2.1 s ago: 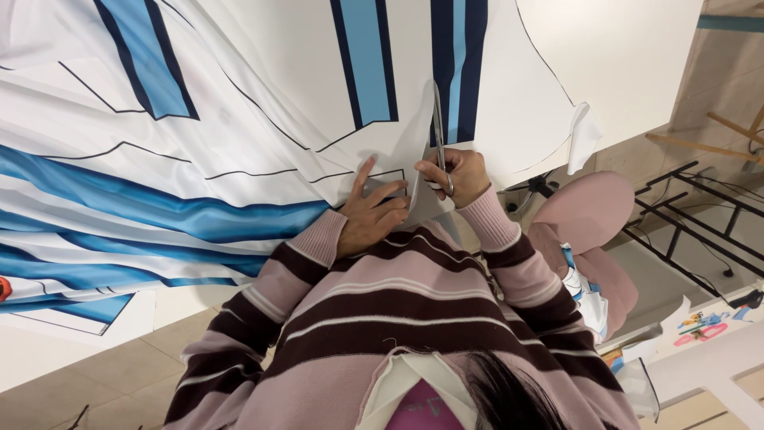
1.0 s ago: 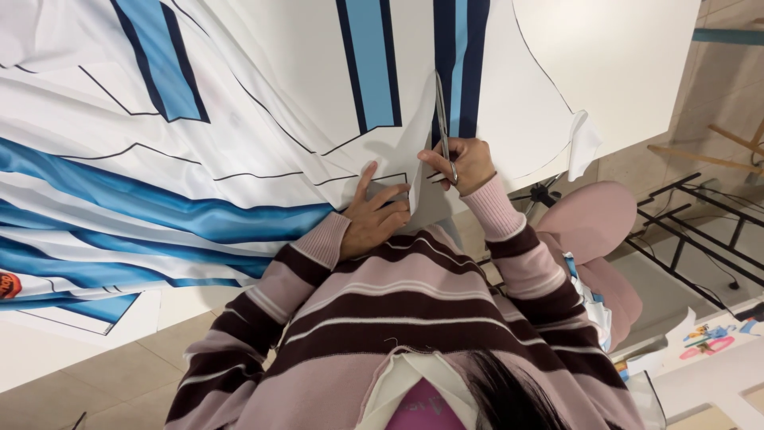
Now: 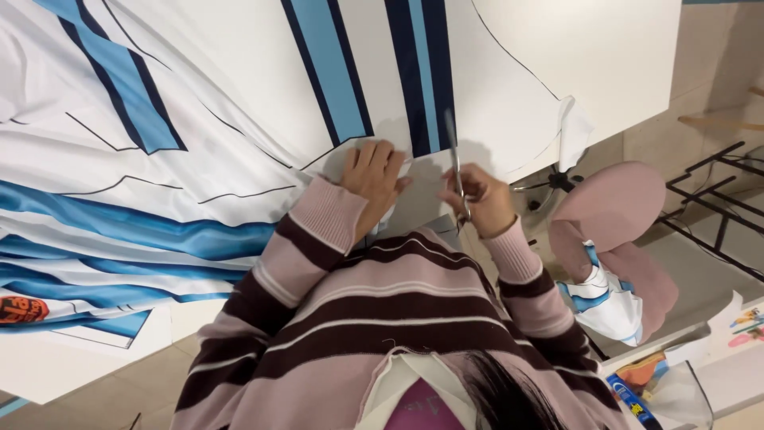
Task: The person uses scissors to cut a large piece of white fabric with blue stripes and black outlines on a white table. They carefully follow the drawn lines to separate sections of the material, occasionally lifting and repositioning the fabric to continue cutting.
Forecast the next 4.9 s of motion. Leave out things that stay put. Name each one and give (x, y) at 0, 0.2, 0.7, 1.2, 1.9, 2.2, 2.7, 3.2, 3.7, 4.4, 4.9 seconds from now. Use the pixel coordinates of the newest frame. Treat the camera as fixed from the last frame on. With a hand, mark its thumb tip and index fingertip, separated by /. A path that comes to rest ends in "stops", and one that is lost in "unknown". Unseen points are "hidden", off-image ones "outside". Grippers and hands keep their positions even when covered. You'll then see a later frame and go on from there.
metal scissors: (456, 170) (437, 186) (422, 125) (424, 119) (419, 98) (420, 93) (420, 95) (416, 74) (417, 71) (418, 57) (416, 43)
large white fabric with blue stripes and black outlines: (209, 167) (215, 160) (210, 156) (211, 154) (208, 151) stops
left hand: (403, 184)/(392, 157) (385, 177)/(381, 168) (388, 185)/(384, 172) stops
right hand: (442, 194)/(449, 181) (433, 208)/(434, 207) (407, 148)/(415, 154) (400, 142)/(416, 152) (394, 122)/(409, 138) (394, 119)/(410, 135) (396, 120)/(412, 136) (391, 98)/(411, 121) (393, 97)/(411, 117) (391, 79)/(414, 105) (389, 65)/(410, 95)

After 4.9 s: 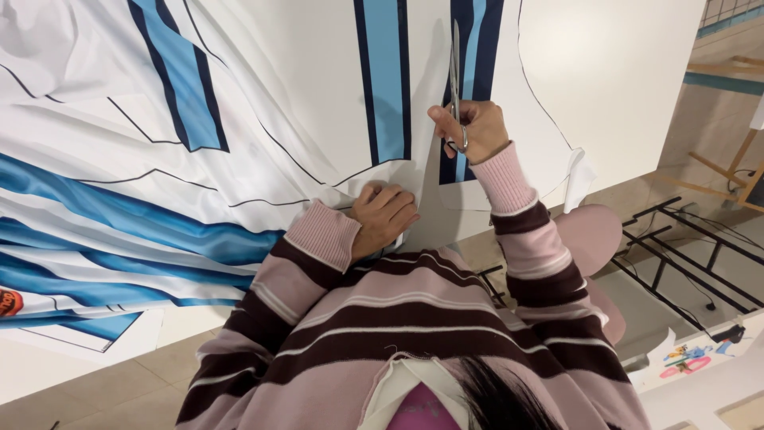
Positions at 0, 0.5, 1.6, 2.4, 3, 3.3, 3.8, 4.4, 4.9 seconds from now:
metal scissors: (456, 91) (457, 80) (455, 59) (552, 166) (558, 206) (519, 216) (455, 213) (444, 168) (445, 165)
large white fabric with blue stripes and black outlines: (241, 167) (241, 167) (240, 167) (215, 157) (198, 203) (209, 213) (222, 203) (214, 194) (211, 196)
white fabric piece with navy and light blue band: (474, 57) (474, 57) (474, 57) (480, 73) (471, 114) (455, 131) (461, 108) stops
left hand: (414, 217)/(410, 207) (413, 215)/(410, 208) (413, 215)/(410, 208) (256, 117)/(203, 66) (258, 246)/(176, 216) (325, 237)/(309, 195) (421, 197)/(419, 168) (401, 184)/(407, 178) (402, 185)/(408, 178)
right hand: (430, 108)/(443, 135) (429, 97)/(444, 125) (428, 77)/(445, 109) (514, 174)/(562, 151) (530, 213)/(568, 198) (508, 217)/(529, 203) (448, 238)/(454, 219) (433, 191)/(437, 191) (426, 186)/(435, 192)

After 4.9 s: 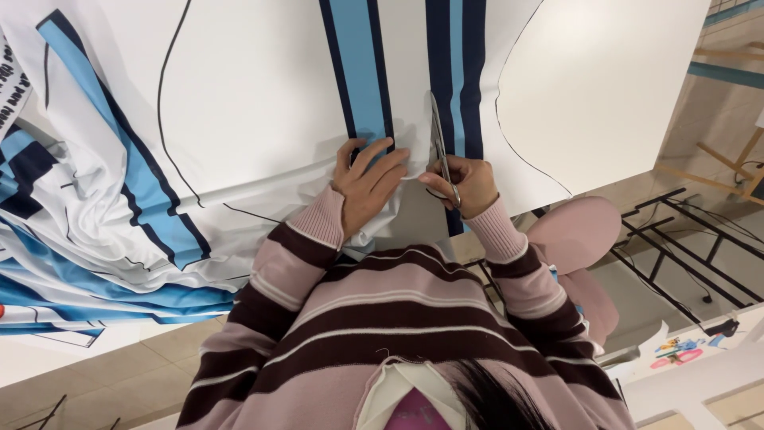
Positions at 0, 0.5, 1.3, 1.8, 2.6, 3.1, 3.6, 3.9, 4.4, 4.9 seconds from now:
metal scissors: (441, 153) (441, 149) (441, 136) (441, 125) (445, 118) (444, 99) (445, 102) (445, 88) (444, 77) (446, 75)
right hand: (420, 176)/(430, 182) (421, 172)/(430, 181) (418, 157)/(426, 167) (422, 151)/(432, 166) (421, 144)/(439, 158) (421, 124)/(438, 144) (422, 127)/(439, 143) (422, 115)/(436, 135) (419, 103)/(439, 125) (423, 101)/(438, 122)

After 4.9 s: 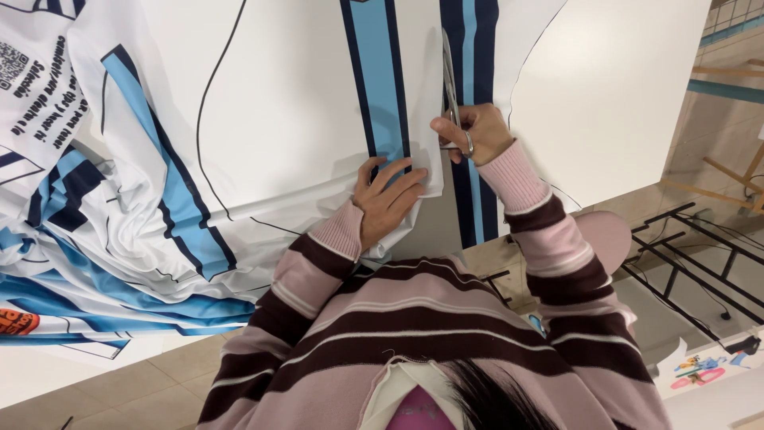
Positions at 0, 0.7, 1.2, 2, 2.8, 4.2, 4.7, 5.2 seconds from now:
metal scissors: (452, 98) (454, 89) (451, 70) (456, 70) (457, 50) (457, 18) (458, 11) outside
right hand: (431, 122)/(446, 141) (431, 111)/(446, 133) (431, 91)/(441, 120) (431, 92)/(451, 115) (433, 73)/(450, 101) (433, 32)/(443, 70) (431, 31)/(451, 65) outside/(444, 39)

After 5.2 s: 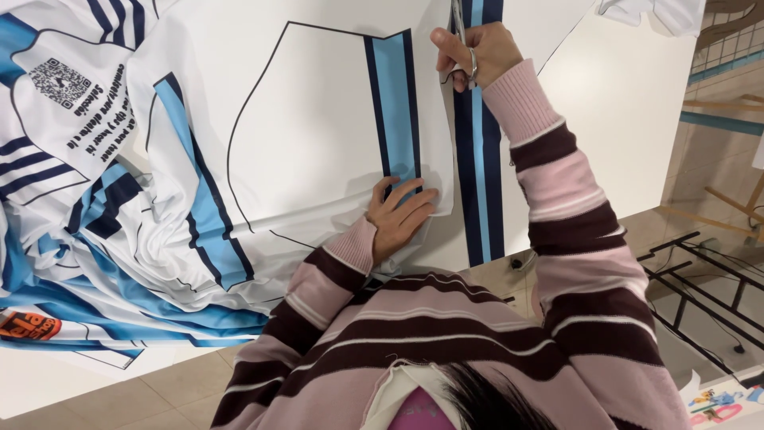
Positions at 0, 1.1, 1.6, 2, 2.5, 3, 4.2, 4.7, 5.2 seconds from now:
metal scissors: (461, 29) outside (571, 124) (500, 247) (417, 219) (515, 30) hidden (619, 112) (616, 103)
large white fabric with blue stripes and black outlines: (224, 196) (210, 202) (156, 203) (209, 215) (209, 215) (209, 215) (216, 284) (247, 263) (247, 263)
white fabric piece with navy and light blue band: (477, 129) (477, 129) (477, 129) (482, 144) (389, 102) (459, 147) (497, 170) (478, 147) (513, 131)
left hand: (423, 212)/(428, 207) (422, 212)/(427, 208) (154, 205)/(128, 203) (508, 79)/(532, 39) outside (409, 212)/(383, 183) (224, 178)/(191, 162) (368, 199)/(333, 147) (355, 211)/(326, 197)
right hand: (435, 37)/(449, 71) outside/(453, 30) (539, 141)/(540, 138) (479, 254)/(509, 235) (428, 232)/(440, 207) (515, 65)/(526, 37) unknown

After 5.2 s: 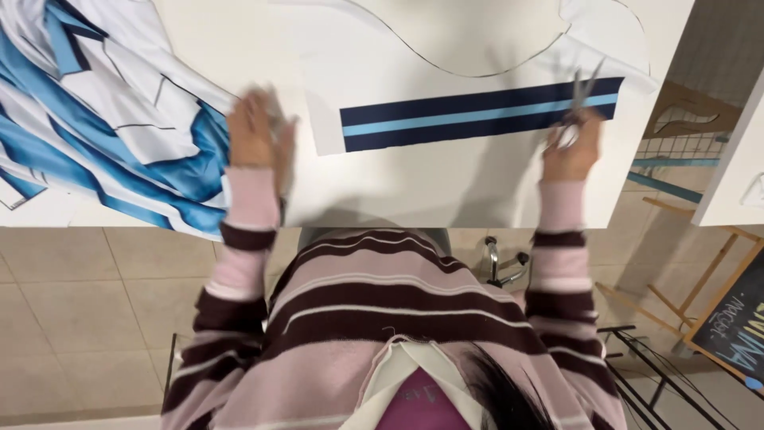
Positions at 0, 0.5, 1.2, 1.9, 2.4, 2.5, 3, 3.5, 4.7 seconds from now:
metal scissors: (577, 107) (380, 214) (366, 171) (371, 171) (371, 155) (371, 153) (374, 155) (372, 146) (582, 102)
white fabric piece with navy and light blue band: (480, 115) (471, 120) (483, 98) (484, 100) (488, 99) (488, 99) (493, 99) (498, 103) (468, 113)
left hand: (299, 130)/(271, 94) (321, 151)/(308, 148) (343, 137)/(320, 126) (348, 135)/(329, 126) (350, 137)/(328, 128) (351, 137)/(329, 128) (354, 138)/(332, 129) (356, 140)/(333, 132) (334, 92)/(351, 50)
right hand: (567, 127)/(569, 118) (375, 225)/(373, 225) (352, 192)/(362, 197) (354, 191)/(370, 199) (354, 172)/(364, 182) (354, 171)/(364, 183) (356, 175)/(369, 185) (355, 161)/(366, 174) (538, 104)/(565, 99)

